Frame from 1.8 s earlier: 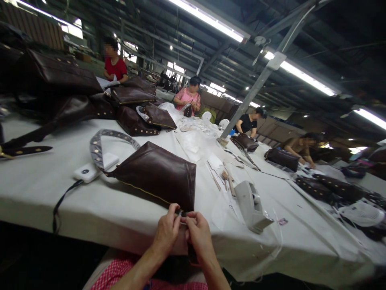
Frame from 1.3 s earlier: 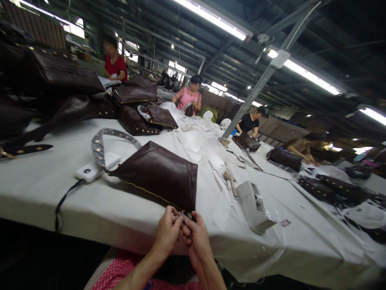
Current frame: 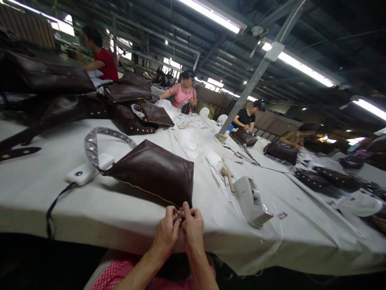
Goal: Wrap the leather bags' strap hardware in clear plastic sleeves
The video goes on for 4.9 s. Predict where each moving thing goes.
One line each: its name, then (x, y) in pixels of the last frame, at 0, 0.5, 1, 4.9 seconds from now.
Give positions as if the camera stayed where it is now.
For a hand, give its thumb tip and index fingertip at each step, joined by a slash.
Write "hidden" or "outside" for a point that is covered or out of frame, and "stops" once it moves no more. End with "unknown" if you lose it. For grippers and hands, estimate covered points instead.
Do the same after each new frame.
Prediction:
left hand: (178, 218)/(178, 214) (179, 219)/(186, 216) (182, 216)/(176, 216) unknown
right hand: (185, 202)/(190, 214) (184, 207)/(190, 215) (181, 211)/(187, 214) (211, 166)/(209, 167)

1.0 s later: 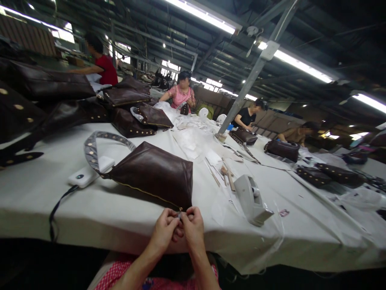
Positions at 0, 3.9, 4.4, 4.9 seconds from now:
right hand: (181, 211)/(187, 214) (211, 165)/(209, 167) (211, 169)/(213, 169) (217, 177)/(218, 181)

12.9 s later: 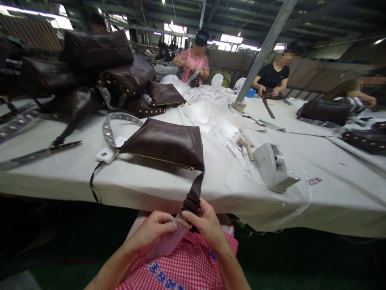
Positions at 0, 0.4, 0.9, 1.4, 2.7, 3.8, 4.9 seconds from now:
clear plastic sleeve: (169, 238) (170, 238) (171, 235) (171, 232) (178, 228) (180, 226) (182, 226)
left hand: (178, 228)/(177, 233) (179, 225)/(182, 228) (181, 222)/(184, 222) (181, 216)/(173, 208) (189, 221)/(187, 220) (188, 217)/(190, 217) (188, 229)/(187, 232)
right hand: (182, 213)/(184, 205) (182, 212)/(184, 206) (195, 198)/(183, 207) (191, 199)/(184, 203) (194, 197)/(195, 205) (196, 194)/(198, 202) (198, 193)/(199, 200)

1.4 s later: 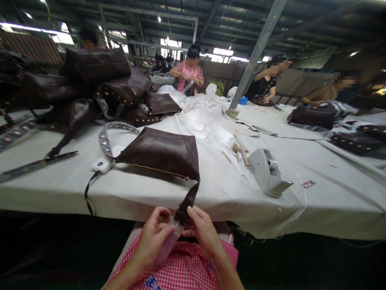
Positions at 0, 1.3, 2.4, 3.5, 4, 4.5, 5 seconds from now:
clear plastic sleeve: (168, 243) (174, 239) (177, 236) (179, 236) (180, 238) (181, 233) (182, 231)
left hand: (177, 226)/(170, 217) (185, 231)/(184, 230) (185, 226)/(187, 226) (185, 239)/(184, 242) (185, 223)/(185, 227) (185, 221)/(187, 226) (189, 223)/(189, 220)
right hand: (187, 207)/(180, 211) (190, 205)/(192, 213) (192, 202)/(194, 210) (194, 200)/(196, 208) (193, 200)/(195, 208) (193, 200)/(194, 207) (194, 200)/(194, 205)

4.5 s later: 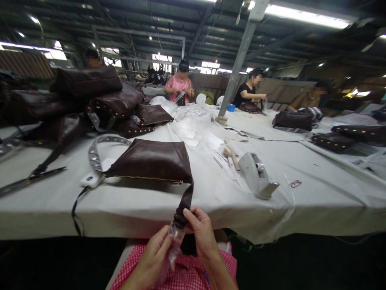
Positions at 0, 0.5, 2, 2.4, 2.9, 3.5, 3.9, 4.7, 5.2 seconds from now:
clear plastic sleeve: (174, 246) (174, 243) (172, 250) (169, 252) (167, 248) (164, 249) (165, 247) (169, 244) (170, 244)
left hand: (177, 233)/(180, 238) (180, 235)/(182, 231) (181, 235)/(181, 228) (178, 231)/(176, 227) (172, 230)/(172, 237) (173, 221)/(170, 232) (177, 234)/(177, 232) (177, 229)/(179, 231) (178, 223)/(180, 223)

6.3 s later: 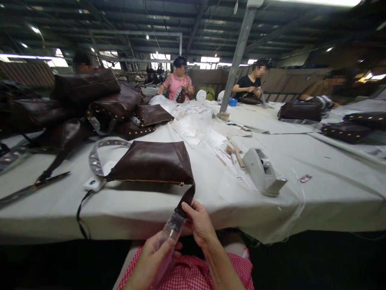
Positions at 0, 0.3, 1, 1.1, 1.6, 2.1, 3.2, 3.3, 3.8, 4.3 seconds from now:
clear plastic sleeve: (169, 240) (171, 243) (174, 246) (174, 246) (171, 253) (175, 250) (177, 244) (181, 248) (183, 250) (186, 255)
left hand: (174, 237)/(178, 238) (175, 232)/(177, 241) (183, 235)/(183, 241) (186, 235)/(183, 246) (181, 226)/(184, 236) (182, 221)/(178, 217) (184, 217)/(184, 217) (185, 220)/(185, 222) (186, 222)/(183, 227) (186, 230)/(191, 229)
right hand: (182, 203)/(184, 206) (183, 203)/(184, 206) (182, 207)/(182, 208) (182, 207)/(183, 210) (181, 211)/(183, 213) (182, 209)/(183, 213) (195, 220)/(190, 223) (196, 217)/(191, 219) (197, 222)/(193, 221) (197, 223)/(196, 231)

